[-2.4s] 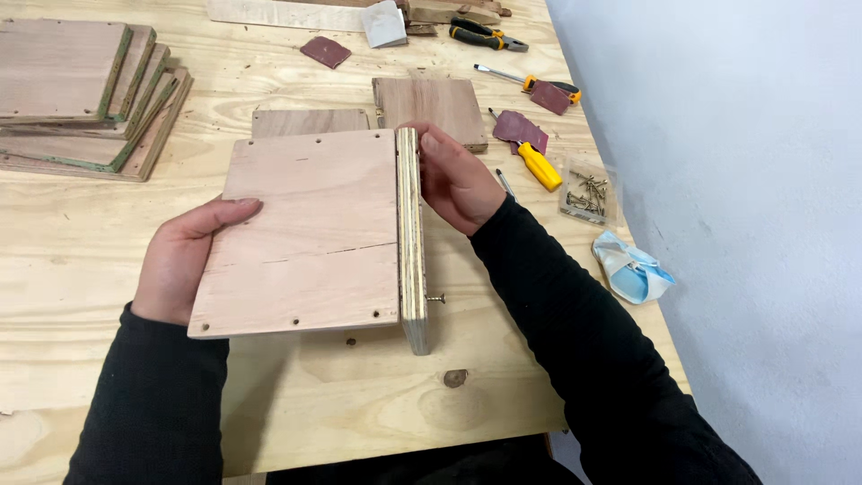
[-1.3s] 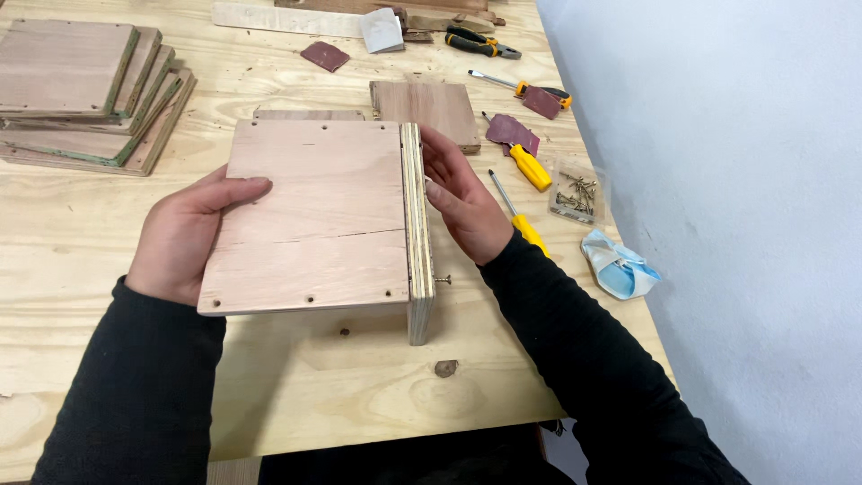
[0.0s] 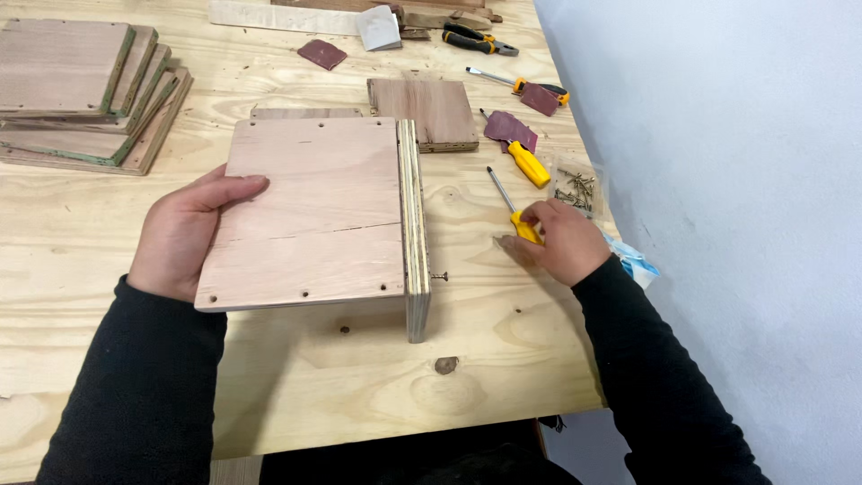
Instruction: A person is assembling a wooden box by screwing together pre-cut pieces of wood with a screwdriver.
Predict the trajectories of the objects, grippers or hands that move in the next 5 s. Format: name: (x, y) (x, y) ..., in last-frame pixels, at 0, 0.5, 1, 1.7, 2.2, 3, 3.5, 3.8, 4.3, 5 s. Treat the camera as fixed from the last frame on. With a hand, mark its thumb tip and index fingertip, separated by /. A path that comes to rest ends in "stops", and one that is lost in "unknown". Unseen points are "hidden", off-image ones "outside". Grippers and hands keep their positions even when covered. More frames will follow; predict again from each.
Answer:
long yellow-handled screwdriver: (516, 216) (539, 197) (575, 277) (571, 276) (549, 280) (558, 270) (553, 272) (556, 268) (549, 266) (548, 262)
right hand: (501, 238)/(516, 222) (562, 218)/(557, 208) (592, 289)/(613, 262) (593, 273)/(612, 268) (575, 300)/(574, 265) (578, 283)/(585, 256) (580, 282)/(574, 265) (575, 278)/(587, 253) (571, 276)/(578, 274) (571, 272)/(562, 271)

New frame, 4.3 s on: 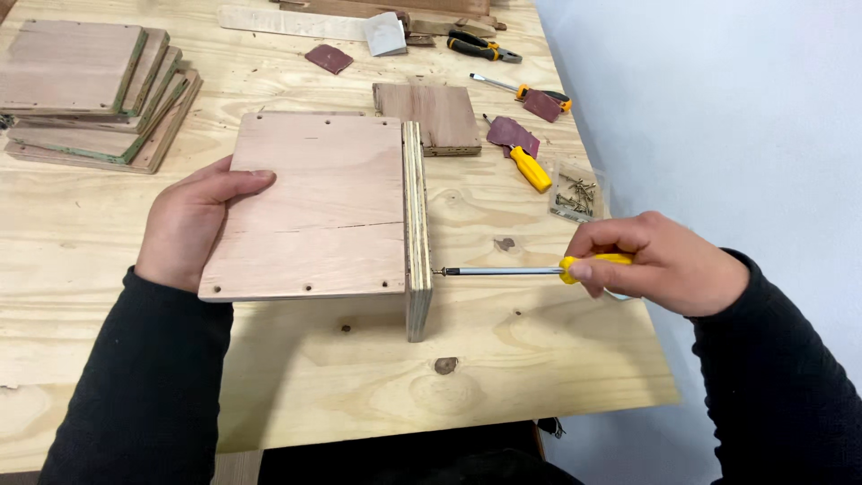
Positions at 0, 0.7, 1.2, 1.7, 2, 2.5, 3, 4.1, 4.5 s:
long yellow-handled screwdriver: (550, 271) (549, 266) (556, 258) (547, 265) (554, 251) (551, 240) (546, 254) (559, 236) (549, 249)
brass wood screw: (438, 271) (439, 268) (441, 268) (435, 268) (439, 263) (436, 261) (438, 264) (443, 254) (437, 258)
right hand: (572, 280)/(579, 279) (572, 277)/(563, 276) (569, 268)/(584, 238) (571, 287)/(572, 259) (570, 257)/(580, 224) (575, 249)/(573, 226) (575, 268)/(575, 267) (572, 242)/(580, 213) (577, 258)/(575, 243)

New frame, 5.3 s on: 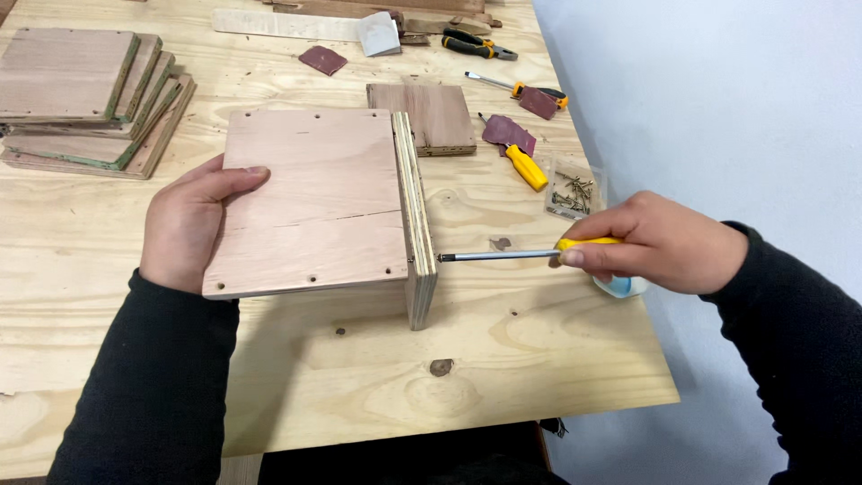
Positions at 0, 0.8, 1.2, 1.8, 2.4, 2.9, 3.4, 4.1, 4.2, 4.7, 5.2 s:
long yellow-handled screwdriver: (544, 253) (541, 240) (533, 233) (531, 242) (530, 237) (537, 232) (534, 249) (537, 241) (534, 248) (544, 223) (535, 248)
brass wood screw: (438, 257) (432, 242) (430, 245) (430, 252) (425, 249) (427, 247) (431, 251) (430, 253) (432, 252) (433, 240) (433, 247)
right hand: (567, 252)/(566, 259) (563, 258)/(574, 255) (555, 220)/(558, 209) (555, 233)/(548, 233) (553, 233)/(556, 223) (548, 237)/(558, 199) (553, 248)/(551, 257) (550, 254)/(556, 219) (550, 254)/(562, 242) (555, 225)/(561, 192) (551, 260)/(556, 281)

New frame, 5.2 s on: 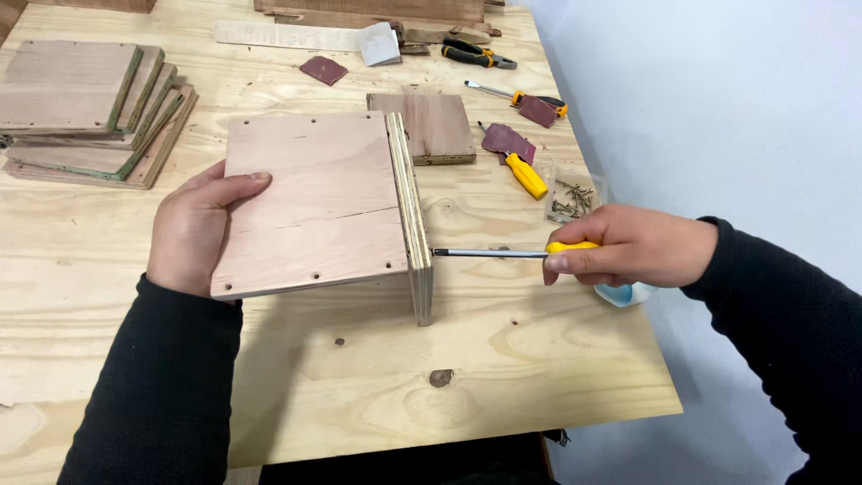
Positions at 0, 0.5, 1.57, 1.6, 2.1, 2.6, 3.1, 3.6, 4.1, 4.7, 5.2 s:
long yellow-handled screwdriver: (535, 253) (537, 235) (544, 249) (543, 250) (550, 231) (542, 228) (546, 229) (513, 155) (514, 152) (517, 154) (519, 156)
brass wood screw: (432, 252) (432, 247) (439, 252) (439, 251) (436, 242) (435, 234) (407, 265) (413, 271) (417, 277) (421, 277) (425, 276)
left hand: (265, 179)/(264, 158) (264, 179)/(262, 161) (275, 169)/(278, 150) (276, 169)/(280, 150) (272, 178)/(272, 161) (265, 184)/(265, 164) (258, 187)/(266, 171) (267, 185)/(262, 138) (276, 187)/(273, 135) (278, 184)/(276, 130) (281, 183)/(279, 130)
right hand: (551, 265)/(556, 287) (550, 247)/(556, 215) (562, 260)/(578, 281) (562, 263)/(580, 280) (559, 238)/(575, 200) (556, 236)/(564, 211) (561, 242)/(563, 222) (534, 169)/(536, 141) (536, 160)/(538, 136) (538, 162)/(543, 162) (544, 168)/(544, 138)

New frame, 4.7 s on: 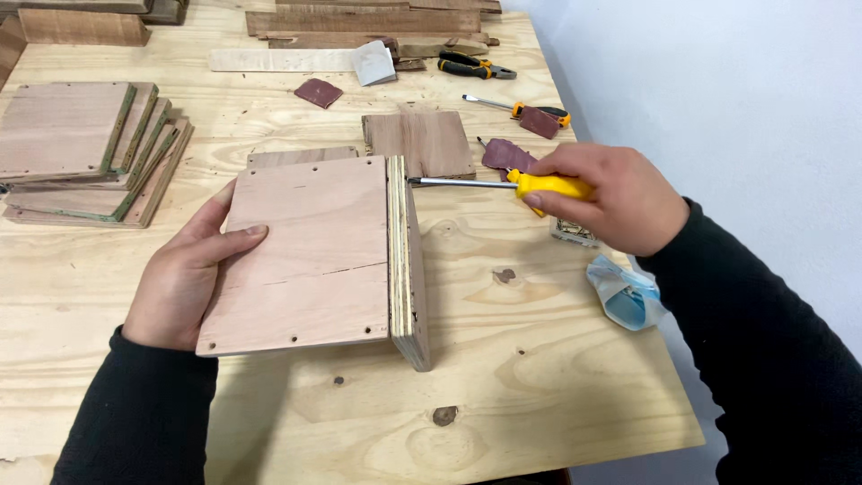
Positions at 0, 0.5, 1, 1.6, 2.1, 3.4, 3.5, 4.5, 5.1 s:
long yellow-handled screwdriver: (508, 185) (509, 188) (516, 181) (510, 183) (501, 192) (524, 209) (522, 236) (503, 304) (503, 304)
right hand: (529, 193)/(536, 191) (537, 199)/(535, 168) (558, 178)/(547, 166) (554, 176)/(542, 172) (525, 187)/(522, 206) (537, 229)/(531, 237) (533, 256)/(532, 258) (416, 172)/(403, 175) (391, 173)/(392, 182)

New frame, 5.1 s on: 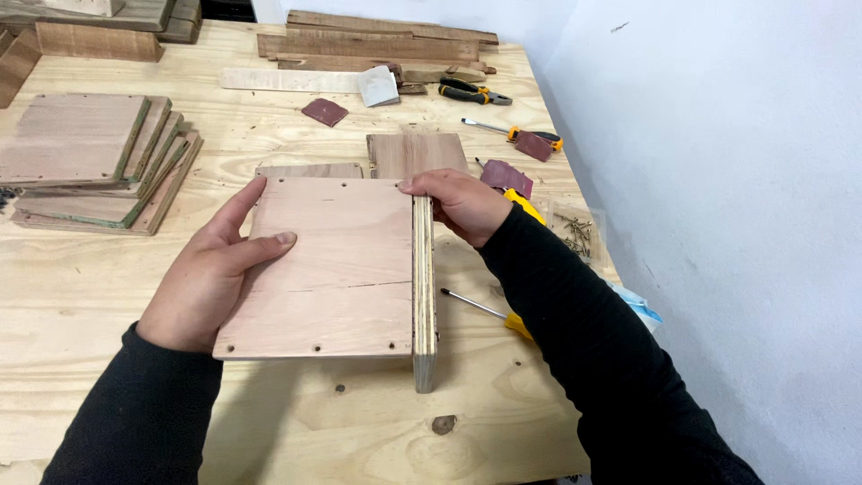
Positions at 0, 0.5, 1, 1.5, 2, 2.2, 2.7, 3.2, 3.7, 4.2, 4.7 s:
joined plywood panels: (334, 268) (331, 272) (334, 275) (334, 279) (338, 280) (337, 281) (345, 285) (338, 286) (333, 285) (335, 286) (341, 283)
long yellow-handled screwdriver: (501, 317) (501, 317) (501, 317) (501, 317) (501, 317) (501, 317) (501, 317) (501, 317) (501, 317) (539, 306) (598, 361)
brass wood screw: hidden (398, 351) (403, 356) (402, 361) (410, 362) (412, 361) (428, 370) (421, 368) (416, 365) (418, 364) (429, 361)
brass wood screw: hidden hidden hidden (518, 227) (434, 341) (433, 341) (449, 348) (443, 346) (433, 344) (435, 344) (445, 341)
left hand: (286, 240)/(266, 181) (305, 235)/(309, 207) (303, 238)/(315, 210) (304, 242)/(315, 213) (306, 244)/(315, 215) (307, 244)/(314, 212) (317, 247)/(317, 209) (310, 250)/(308, 213) (302, 252)/(308, 218) (303, 251)/(307, 218) (310, 250)/(310, 216)
right hand: (401, 187)/(402, 196) (489, 186)/(462, 188) (560, 235)/(563, 241) (518, 223)/(522, 221) (446, 357)/(450, 347) (439, 365)/(447, 353) (456, 374)/(460, 344) (452, 371)/(461, 345) (490, 297)/(488, 290) (557, 322)/(557, 314) (622, 366)/(627, 348)

